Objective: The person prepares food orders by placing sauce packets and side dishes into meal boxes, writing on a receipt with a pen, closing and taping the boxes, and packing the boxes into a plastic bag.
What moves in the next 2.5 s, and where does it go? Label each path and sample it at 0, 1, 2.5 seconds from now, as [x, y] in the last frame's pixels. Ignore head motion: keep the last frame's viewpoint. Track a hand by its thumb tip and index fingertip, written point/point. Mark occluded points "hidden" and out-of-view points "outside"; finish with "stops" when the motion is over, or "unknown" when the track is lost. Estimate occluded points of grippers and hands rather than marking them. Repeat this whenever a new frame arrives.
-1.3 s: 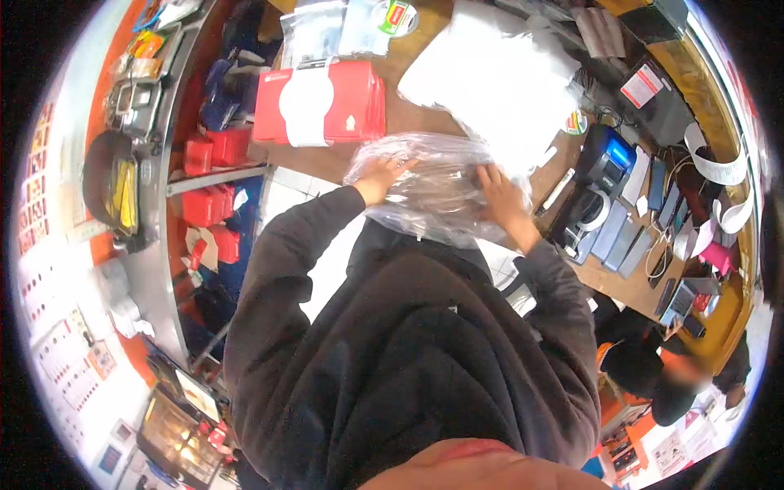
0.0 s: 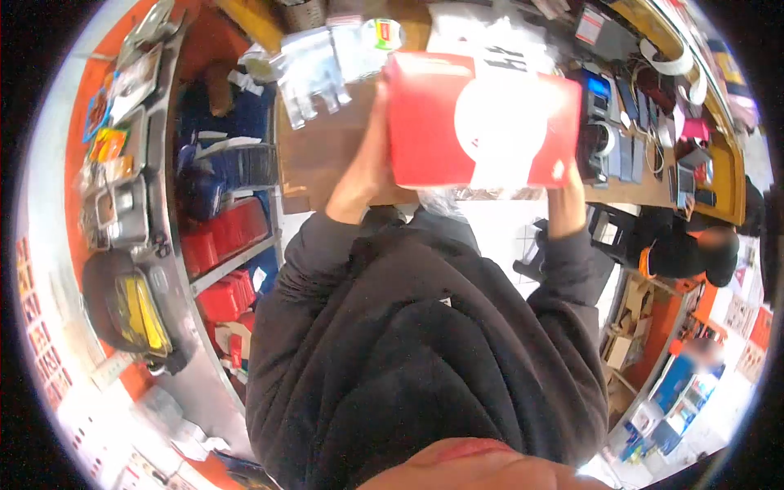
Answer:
red meal box with white label: [483, 122] [511, 158] [511, 158]
white plastic bag: [488, 33] [517, 54] [516, 58]
left hand: [375, 83]/[429, 84] [536, 44]/[543, 39] [521, 49]/[517, 46]
right hand: [533, 104]/[519, 101] [549, 72]/[553, 63] [544, 59]/[544, 59]

